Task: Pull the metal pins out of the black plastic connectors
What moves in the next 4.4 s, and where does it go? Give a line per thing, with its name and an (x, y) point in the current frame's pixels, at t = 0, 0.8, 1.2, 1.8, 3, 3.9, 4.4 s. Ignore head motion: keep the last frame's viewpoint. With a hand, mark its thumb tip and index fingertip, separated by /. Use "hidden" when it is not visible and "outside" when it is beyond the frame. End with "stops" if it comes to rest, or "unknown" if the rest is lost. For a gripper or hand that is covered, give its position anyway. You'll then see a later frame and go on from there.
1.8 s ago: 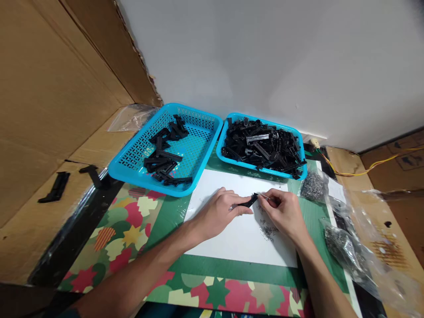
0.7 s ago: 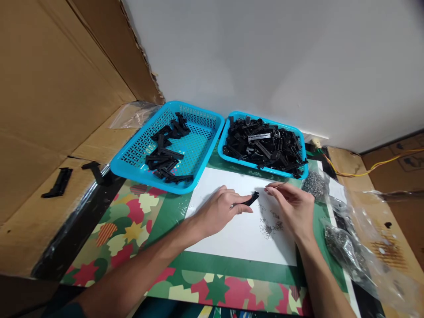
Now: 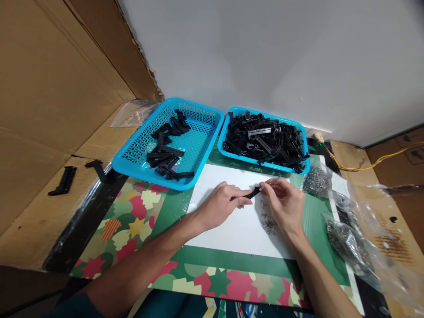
black plastic connector: (249, 194) (233, 177) (235, 177) (234, 177) (245, 177) (253, 185) (255, 187)
thin metal push rod: (250, 196) (230, 210) (233, 208) hidden hidden hidden hidden
left hand: (251, 199)/(256, 196) (242, 180)/(247, 182) (242, 182)/(247, 186) (241, 182)/(242, 189) (241, 185)/(252, 190) (248, 197)/(244, 191) (248, 198)/(246, 197)
right hand: (263, 184)/(264, 188) (231, 212)/(226, 214) (236, 207)/(237, 216) (253, 193)/(251, 198) (261, 192)/(256, 194) (259, 197)/(254, 199) (254, 199)/(252, 201)

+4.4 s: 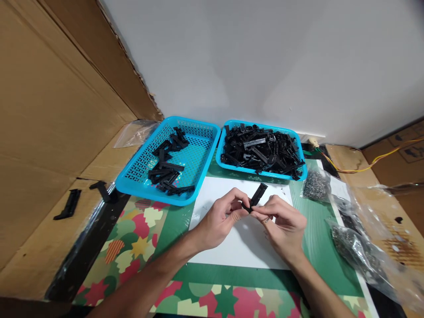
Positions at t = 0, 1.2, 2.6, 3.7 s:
black plastic connector: (255, 198) (246, 203) hidden hidden
thin metal push rod: hidden hidden (289, 184) (283, 191)
left hand: (249, 210)/(247, 208) (243, 206)/(244, 205) (231, 165)/(227, 166) (181, 149)/(185, 146)
right hand: (255, 210)/(253, 212) (260, 197)/(252, 197) (290, 187)/(283, 184) (287, 188)/(283, 194)

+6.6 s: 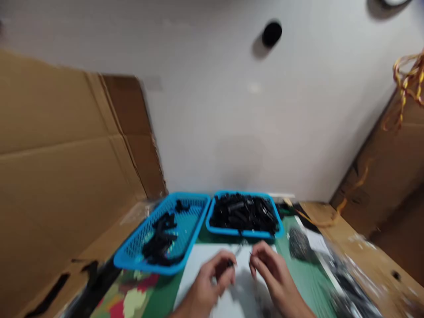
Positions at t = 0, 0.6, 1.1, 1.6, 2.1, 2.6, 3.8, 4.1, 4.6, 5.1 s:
black plastic connector: (236, 254) (248, 265) (245, 268) (246, 272) (242, 279) (248, 283) (246, 288) stops
thin metal push rod: hidden hidden hidden hidden (265, 270) (261, 275) (260, 277) (258, 276) hidden hidden
left hand: (240, 269)/(238, 275) (246, 279)/(248, 285) (245, 284)/(250, 288) (239, 276)/(246, 280) (246, 286)/(247, 281) (248, 300)/(251, 289) (247, 303)/(249, 290) (246, 301)/(248, 288) (245, 300)/(247, 293) (243, 299)/(246, 293)
right hand: (256, 259)/(252, 268) (252, 279)/(250, 279) (247, 282)/(244, 282) (256, 279)/(257, 285) (261, 270)/(267, 280) (261, 280)/(263, 284) (257, 276)/(262, 288) (257, 278)/(262, 290) (254, 279)/(262, 294) (256, 281)/(258, 291)

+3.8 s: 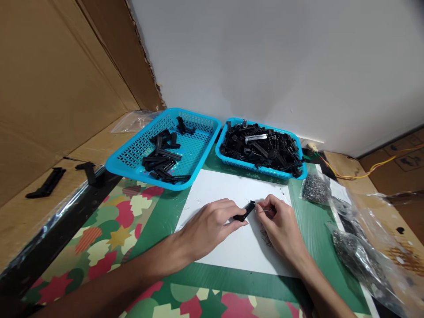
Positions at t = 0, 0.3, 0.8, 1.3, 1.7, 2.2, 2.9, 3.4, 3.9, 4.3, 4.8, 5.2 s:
black plastic connector: (244, 212) (244, 211) (240, 213) (241, 212) (243, 210) (244, 209) (242, 196) (227, 179) (228, 185) (239, 195) (234, 192) (238, 182)
left hand: (244, 223)/(247, 214) (243, 221)/(246, 213) (242, 221)/(244, 216) (241, 220)/(244, 216) (241, 217)/(245, 215) (242, 217)/(245, 213) (239, 198)/(240, 196) (229, 188)/(232, 185) (230, 189)/(234, 189) (241, 203)/(242, 206) (236, 202)/(239, 204) (237, 199)/(242, 194)
right hand: (257, 205)/(259, 213) (256, 206)/(258, 214) (253, 206)/(258, 217) (255, 208)/(255, 215) (270, 197)/(256, 192) (261, 193)/(264, 199) (264, 191)/(264, 198) (222, 223)/(215, 227) (232, 214)/(233, 220) (242, 199)/(242, 204) (244, 204)/(237, 202) (252, 202)/(249, 206)

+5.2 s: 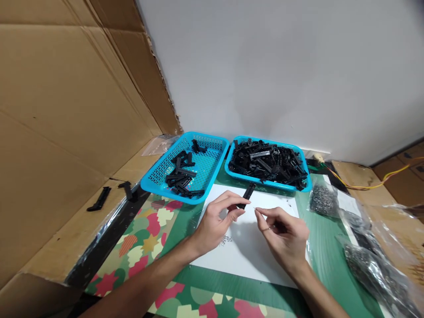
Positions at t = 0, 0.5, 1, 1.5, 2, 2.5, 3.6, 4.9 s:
black plastic connector: (246, 195) (249, 201) (250, 205) (252, 209) (254, 212) (250, 216) (251, 202) hidden
thin metal push rod: hidden hidden hidden hidden hidden hidden (279, 191) (268, 205)
left hand: (246, 211)/(250, 206) (248, 218)/(244, 215) (248, 221)/(243, 218) (249, 219)/(242, 218) (248, 220)/(247, 215) (247, 221)/(250, 218) (242, 209)/(244, 205) (186, 167)/(191, 164)
right hand: (259, 214)/(257, 217) (254, 220)/(250, 221) (251, 221)/(247, 223) (253, 225)/(248, 218) (258, 217)/(251, 219) (262, 210)/(254, 209) (286, 192)/(280, 191) (272, 206)/(274, 213)

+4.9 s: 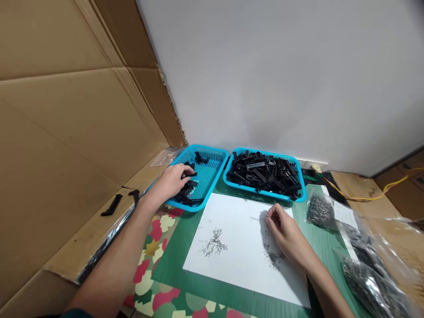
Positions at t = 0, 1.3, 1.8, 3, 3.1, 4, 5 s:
left hand: (190, 177)/(194, 174) (253, 226)/(258, 222) (259, 240)/(257, 234) (258, 242)/(257, 236) (258, 242)/(257, 236) (257, 238)/(256, 233) (256, 237)/(255, 231)
right hand: (268, 216)/(271, 223) (264, 215)/(265, 216) (262, 219)/(263, 220) (264, 220)/(265, 223) (264, 220)/(265, 224) (262, 217)/(261, 220) (263, 216)/(264, 223)

